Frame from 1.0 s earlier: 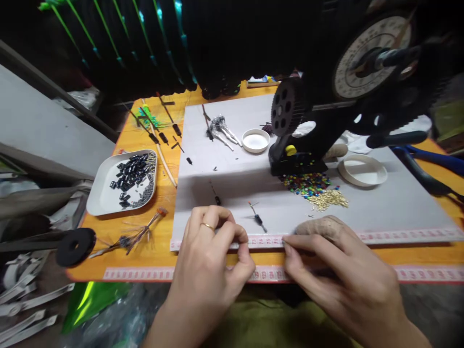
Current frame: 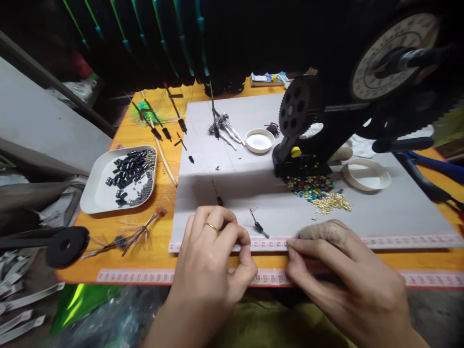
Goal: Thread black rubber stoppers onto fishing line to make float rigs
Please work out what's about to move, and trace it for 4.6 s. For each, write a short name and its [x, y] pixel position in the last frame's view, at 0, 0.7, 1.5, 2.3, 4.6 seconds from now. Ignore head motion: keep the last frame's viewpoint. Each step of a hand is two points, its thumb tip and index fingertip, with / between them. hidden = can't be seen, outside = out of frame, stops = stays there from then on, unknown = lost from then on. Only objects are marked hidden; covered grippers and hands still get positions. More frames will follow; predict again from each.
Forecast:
fishing line rig with black stoppers: [258, 227] [272, 236] [298, 300] [252, 279] [257, 278]
left hand: [239, 244]/[245, 249] [242, 269]/[259, 281] [338, 326]/[343, 334] [295, 313]/[311, 324] [278, 282]/[325, 321]
right hand: [297, 245]/[293, 252] [314, 263]/[309, 269] [336, 344]/[318, 340] outside/[305, 336] outside/[312, 333]

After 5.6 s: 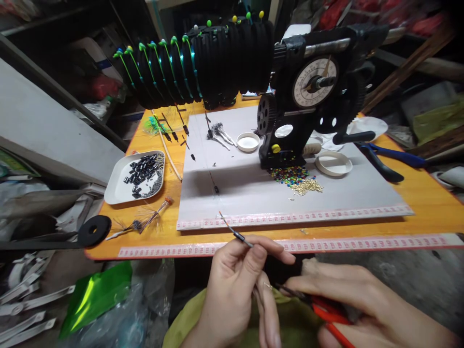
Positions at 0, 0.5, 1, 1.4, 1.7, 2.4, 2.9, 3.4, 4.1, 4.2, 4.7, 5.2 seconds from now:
fishing line rig with black stoppers: [239, 236] [236, 245] [234, 243] [234, 229] [248, 221] [252, 224] [245, 228] [248, 228] [247, 231] [251, 228] [246, 231] [236, 232]
red-handled scissors: [326, 311] [375, 264] [428, 214] stops
left hand: [254, 241]/[280, 254] [258, 248]/[280, 254] [265, 253]/[278, 255] [277, 269]/[273, 269] [277, 275]/[273, 271] [288, 266]/[272, 275] [292, 289]/[273, 280] [288, 270]/[271, 279] [284, 274]/[272, 280] [283, 272]/[272, 278] [258, 249]/[277, 255] [253, 245]/[268, 259]

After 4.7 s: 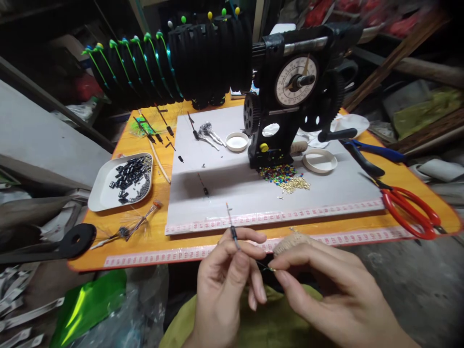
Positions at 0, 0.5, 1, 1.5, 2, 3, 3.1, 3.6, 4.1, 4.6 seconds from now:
fishing line rig with black stoppers: [233, 233] [223, 235] [243, 236] [231, 241] [231, 232] [232, 230] [248, 223] [239, 231] [239, 231] [245, 225]
left hand: [244, 251]/[263, 257] [238, 248]/[254, 262] [266, 265]/[270, 266] [266, 258]/[265, 244] [264, 270]/[261, 280] [274, 276]/[272, 272] [272, 277]/[273, 275] [273, 292]/[264, 283] [284, 281]/[266, 283] [285, 276]/[269, 275]
right hand: [284, 266]/[277, 276] [282, 268]/[280, 284] [287, 265]/[277, 269] [292, 262]/[287, 267] [285, 270]/[283, 279] [287, 275]/[277, 281] [288, 275]/[276, 281] [285, 283]/[278, 291] [288, 284]/[288, 294] [291, 282]/[287, 285]

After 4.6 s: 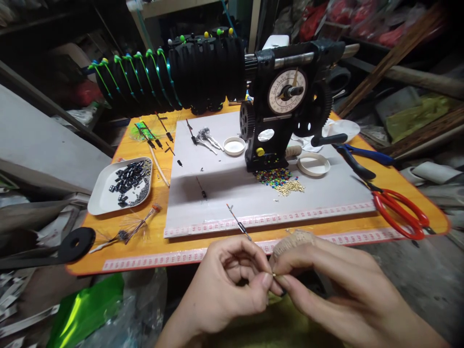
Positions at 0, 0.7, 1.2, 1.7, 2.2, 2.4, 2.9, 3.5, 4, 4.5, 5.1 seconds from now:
fishing line rig with black stoppers: [242, 227] [242, 228] [246, 232] [243, 238] [244, 250] [239, 244] [224, 249] [215, 251] [260, 217] [248, 222] [240, 225]
left hand: [280, 276]/[265, 275] [280, 293]/[267, 278] [286, 296]/[270, 289] [277, 296]/[272, 297] [262, 289]/[266, 307] [268, 288]/[270, 299] [243, 258]/[259, 271] [234, 253]/[247, 265] [256, 272]/[269, 278] [238, 301]/outside [243, 285]/[264, 278]
right hand: [286, 282]/[282, 285] [280, 278]/[282, 284] [283, 288]/[286, 292] [280, 292]/[286, 294] [269, 291]/[272, 303] [274, 289]/[274, 298] [279, 277]/[276, 287] [279, 273]/[277, 283] [284, 275]/[289, 285] [285, 267]/[288, 284] [278, 272]/[280, 288]

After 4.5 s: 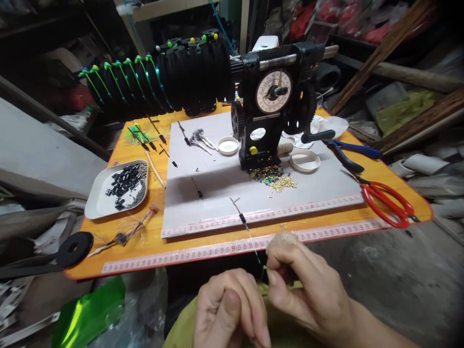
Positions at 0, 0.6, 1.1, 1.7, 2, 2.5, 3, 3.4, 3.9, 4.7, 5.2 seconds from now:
fishing line rig with black stoppers: [242, 218] [234, 222] [231, 213] [227, 215] [226, 216] [231, 227] [235, 226] [237, 231] [230, 233] [231, 244] [232, 235]
left hand: [233, 293]/[251, 347] [239, 278]/[255, 269] [268, 257]/[253, 214] [260, 240]/[271, 232] [260, 241]/[264, 250] [255, 262]/[250, 276] [260, 267]/[260, 246] [267, 261]/[267, 264] [258, 258]/[260, 261] [246, 257]/[253, 263] [247, 244]/[249, 250]
right hand: [278, 260]/[281, 275] [271, 265]/[273, 279] [276, 267]/[272, 279] [278, 265]/[276, 283] [281, 265]/[281, 281] [281, 265]/[282, 283] [280, 272]/[282, 288] [278, 278]/[277, 280] [271, 263]/[266, 263] [292, 283]/[279, 292] [353, 245]/[347, 232]

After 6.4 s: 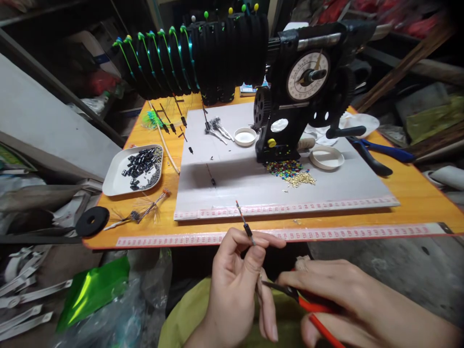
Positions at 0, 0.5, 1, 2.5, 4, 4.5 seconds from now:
fishing line rig with black stoppers: [247, 229] [244, 227] [241, 229] hidden [215, 224] hidden
red-handled scissors: [312, 309] [384, 270] outside outside hidden hidden
left hand: [254, 242]/[261, 249] [251, 236]/[258, 248] [257, 267]/[262, 282] [222, 246]/[238, 247] unknown

